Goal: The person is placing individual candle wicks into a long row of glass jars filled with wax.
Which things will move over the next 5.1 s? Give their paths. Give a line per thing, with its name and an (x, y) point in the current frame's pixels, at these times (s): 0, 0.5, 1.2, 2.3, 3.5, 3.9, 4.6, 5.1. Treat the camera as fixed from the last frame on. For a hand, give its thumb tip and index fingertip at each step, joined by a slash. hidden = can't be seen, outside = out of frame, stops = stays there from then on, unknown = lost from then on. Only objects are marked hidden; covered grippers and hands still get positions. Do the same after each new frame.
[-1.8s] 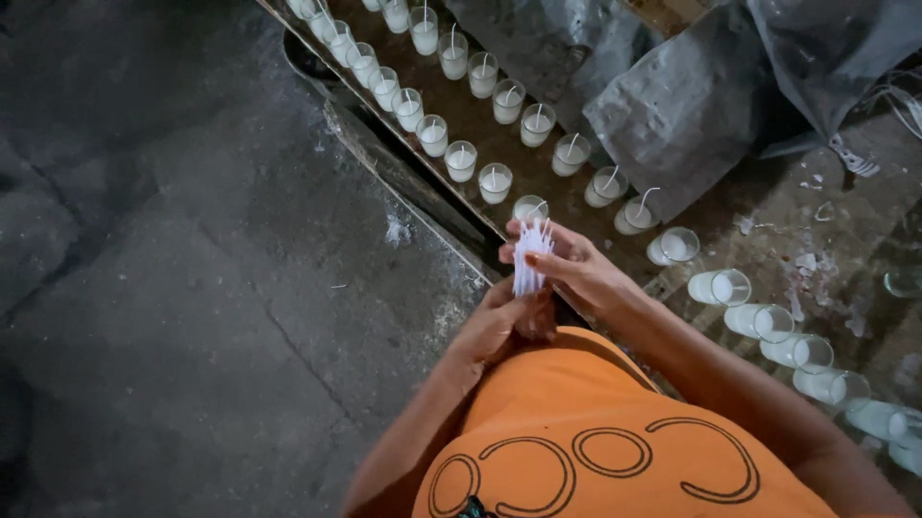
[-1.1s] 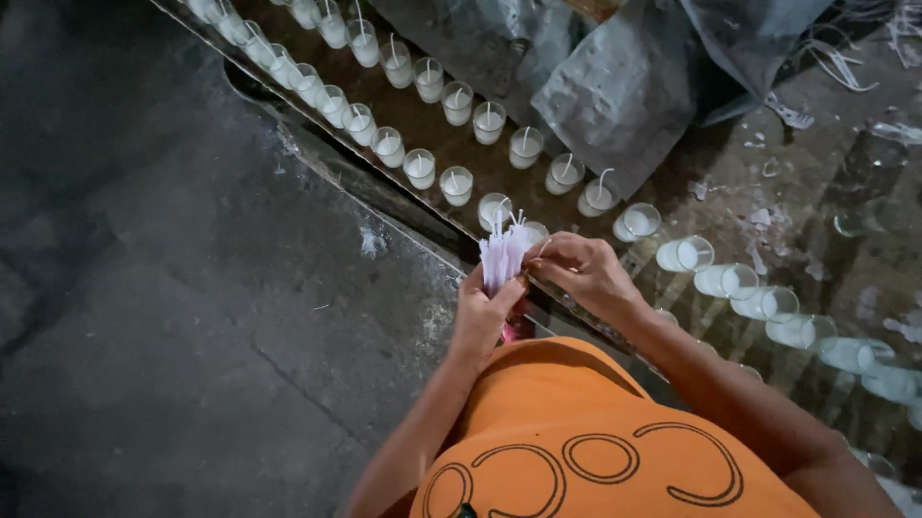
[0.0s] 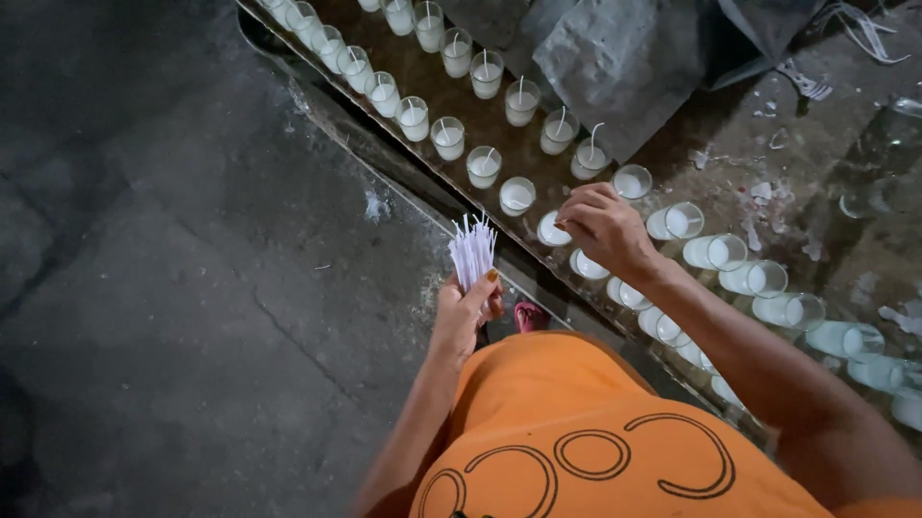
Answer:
bundle of white wicks: (473, 255) (506, 248) (544, 234) (521, 248) (552, 234) (520, 247) (539, 252) (604, 260)
white candle wick: hidden hidden (581, 238) (651, 176) (634, 186) stops
white candle wick: hidden hidden hidden hidden (589, 241) (732, 203) (693, 222) (683, 223)
left hand: (493, 270)/(492, 280) (524, 270)/(522, 268) (562, 261)/(555, 263) (545, 271)/(536, 277) (577, 258)/(566, 268) (542, 267)/(534, 274) (561, 274)/(554, 278) (618, 294)/(617, 292)
right hand: (559, 220)/(559, 220) (551, 254)/(549, 240) (574, 249)/(575, 250) (651, 174)/(651, 174) (583, 250)/(583, 244) (728, 208)/(728, 201) (696, 222)/(699, 217) (633, 273)/(627, 257)

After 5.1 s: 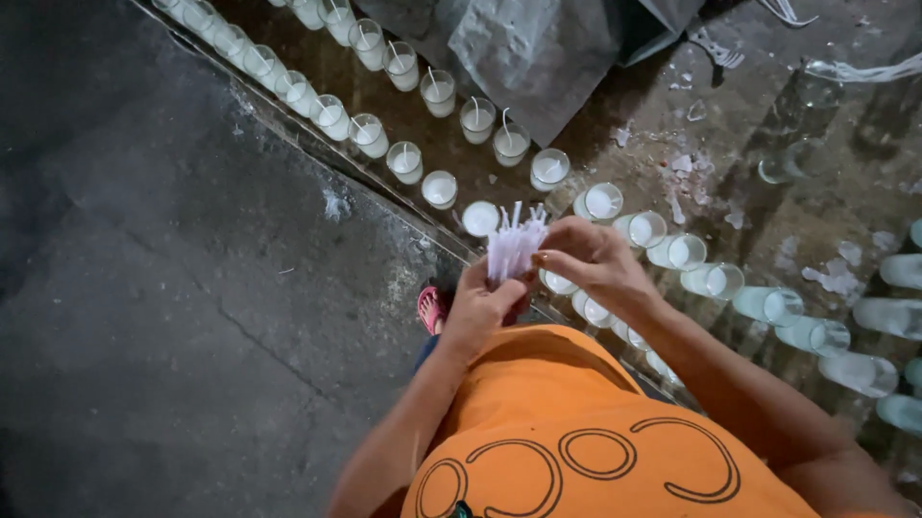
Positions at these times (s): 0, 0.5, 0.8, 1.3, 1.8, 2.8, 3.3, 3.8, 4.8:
bundle of white wicks: (513, 249) (514, 268) (509, 276) (428, 290) (416, 310) (436, 327) (448, 326) (477, 337) (529, 344)
white candle wick: hidden (549, 260) (541, 291) (559, 263) (524, 250) stops
white candle wick: hidden hidden hidden hidden hidden (493, 327) (567, 279) (560, 269) (567, 279)
white candle wick: hidden hidden hidden hidden hidden (471, 321) (478, 318) (505, 326) (616, 311)
left hand: (529, 281)/(527, 280) (535, 293)/(534, 290) (514, 306)/(521, 312) (444, 315)/(445, 319) (435, 329)/(441, 331) (462, 347)/(461, 356) (475, 343)/(474, 351) (505, 350)/(496, 355) (558, 356)/(551, 365)
right hand: (535, 261)/(530, 245) (537, 284)/(537, 276) (533, 307)/(535, 305) (564, 265)/(559, 260) (531, 250)/(526, 248) (483, 340)/(482, 334) (569, 279)/(565, 278) (563, 273)/(563, 271) (620, 313)/(617, 314)

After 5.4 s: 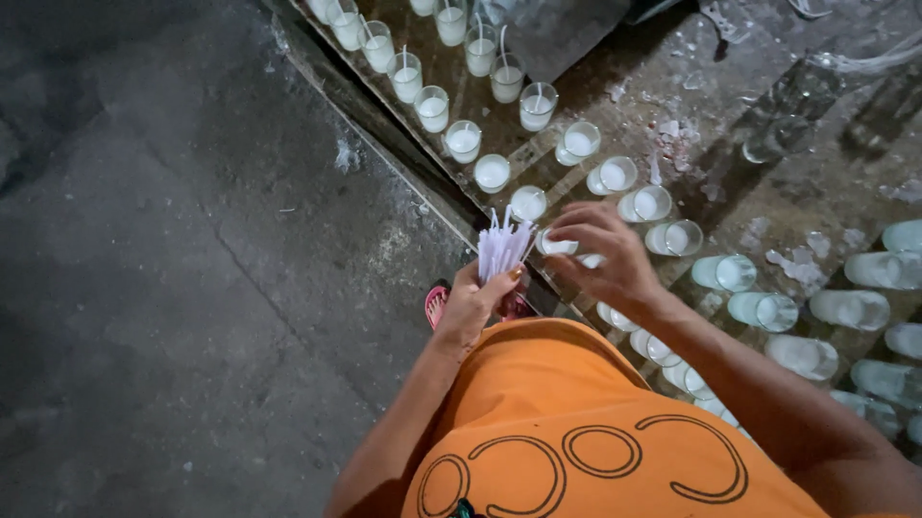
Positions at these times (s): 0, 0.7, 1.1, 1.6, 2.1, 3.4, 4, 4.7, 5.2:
bundle of white wicks: (501, 249) (492, 258) (489, 256) (523, 247) (493, 244) (520, 247) (524, 252) (529, 255) (553, 255)
white candle wick: hidden (641, 163) (623, 170) stops
white candle wick: hidden hidden hidden hidden (680, 194) (656, 204) stops
white candle wick: hidden hidden hidden hidden hidden (555, 240) (729, 240) (709, 243) (704, 244)
left hand: (522, 267)/(519, 275) (512, 282)/(506, 287) (508, 278)/(505, 280) (535, 271)/(534, 264) (511, 269)/(508, 269) (542, 264)/(532, 271) (540, 274)/(534, 279) (547, 278)/(542, 278) (567, 283)/(572, 283)
right hand: (546, 258)/(547, 241) (642, 164)/(644, 164) (626, 169)/(628, 169) (549, 253)/(550, 247) (678, 193)/(675, 191) (546, 253)/(548, 249) (727, 238)/(725, 245) (719, 241)/(718, 238) (736, 230)/(766, 211)

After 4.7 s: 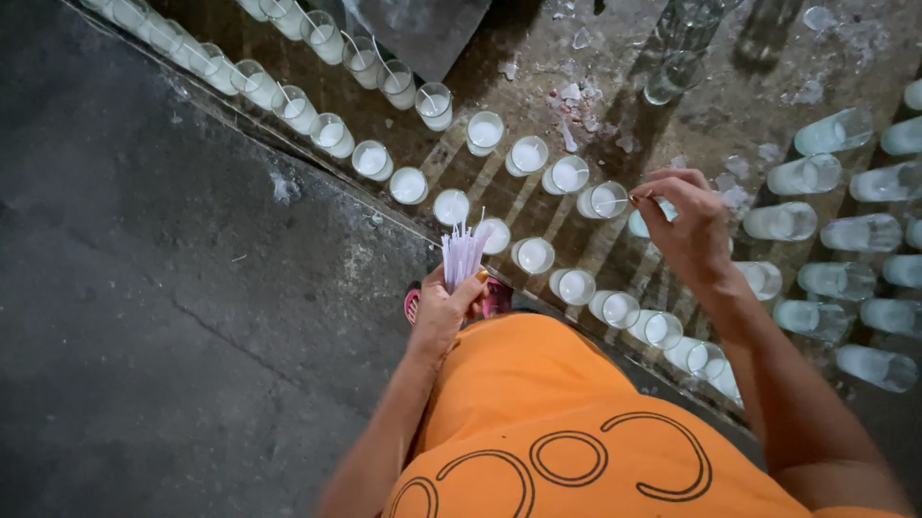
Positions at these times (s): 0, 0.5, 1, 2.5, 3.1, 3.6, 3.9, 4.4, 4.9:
bundle of white wicks: (461, 258) (481, 254) (464, 288) (468, 306) (440, 302) (428, 319) (442, 323) (501, 304) (517, 302)
white candle wick: hidden hidden hidden (522, 284) (571, 236) (544, 241) stops
white candle wick: hidden hidden hidden hidden (475, 298) (465, 303) (480, 311) (574, 295) (607, 301)
left hand: (485, 276)/(481, 277) (502, 279)/(508, 277) (486, 305)/(485, 304) (500, 314)/(499, 333) (471, 315)/(470, 323) (457, 328)/(456, 335) (472, 326)/(479, 346) (532, 323)/(524, 330) (551, 324)/(538, 324)
right hand: (639, 194)/(636, 192) (644, 186)/(665, 162) (483, 297)/(486, 295) (500, 315)/(503, 308) (571, 246)/(559, 247) (540, 249)/(539, 248) (532, 255)/(528, 242) (585, 305)/(577, 293) (600, 314)/(593, 308)

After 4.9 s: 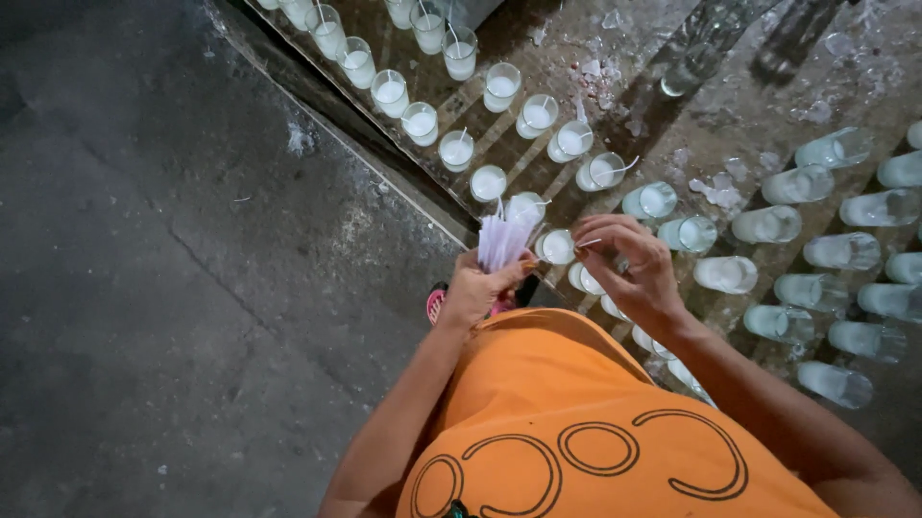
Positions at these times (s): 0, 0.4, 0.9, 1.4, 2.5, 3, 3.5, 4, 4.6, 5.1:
bundle of white wicks: (503, 240) (514, 253) (481, 249) (481, 251) (529, 262) (515, 255) (528, 248) (572, 269) (490, 332) (526, 335)
white candle wick: (588, 243) (579, 249) (571, 242) (568, 243) stops
white candle wick: hidden hidden hidden hidden (639, 228) (674, 196) (656, 196) stops
white candle wick: hidden hidden hidden hidden hidden hidden hidden (608, 280) (631, 284) (601, 273)
left hand: (530, 266)/(519, 265) (546, 276)/(538, 279) (509, 273)/(497, 269) (510, 273)/(499, 274) (555, 282)/(546, 293) (544, 268)/(540, 281) (553, 269)/(549, 268) (592, 294)/(589, 295) (507, 352)/(505, 364) (553, 356)/(544, 354)
right hand: (579, 256)/(573, 248) (571, 265)/(567, 263) (570, 245)/(567, 241) (567, 245)/(568, 243) (648, 233)/(640, 232) (674, 193)/(675, 195) (675, 192)/(689, 167) (597, 299)/(594, 282) (630, 283)/(627, 280) (599, 272)/(602, 270)

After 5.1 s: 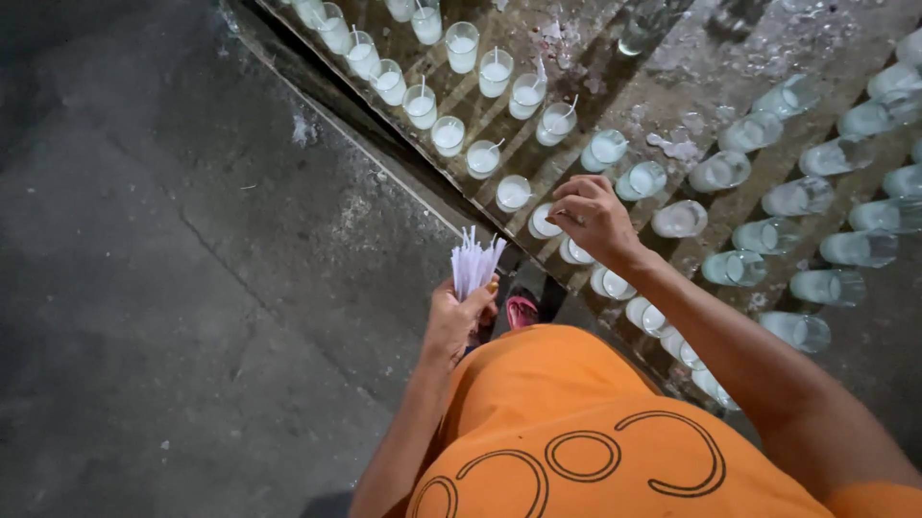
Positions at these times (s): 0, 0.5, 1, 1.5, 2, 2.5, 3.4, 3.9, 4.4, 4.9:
bundle of white wicks: (473, 266) (482, 261) (489, 259) (489, 255) (491, 263) (439, 255) (493, 255) (484, 264) (520, 264) (534, 272)
white candle wick: hidden hidden (521, 243) (535, 252) (536, 258) (583, 232) (607, 244) (595, 245) (589, 249) hidden
left hand: (497, 285)/(491, 286) (512, 275)/(500, 275) (520, 266)/(513, 278) (518, 264)/(517, 276) (513, 272)/(515, 284) (469, 258)/(483, 260) (515, 270)/(505, 280) (510, 279)/(499, 289) (548, 288)/(540, 305) (563, 296)/(553, 311)
right hand: (551, 215)/(551, 211) (522, 263)/(521, 257) (517, 263)/(519, 264) (529, 263)/(530, 265) (519, 274)/(518, 271) (595, 226)/(594, 220) (606, 242)/(605, 239) (598, 248)/(597, 245) (578, 269)/(581, 249) (593, 287)/(589, 278)

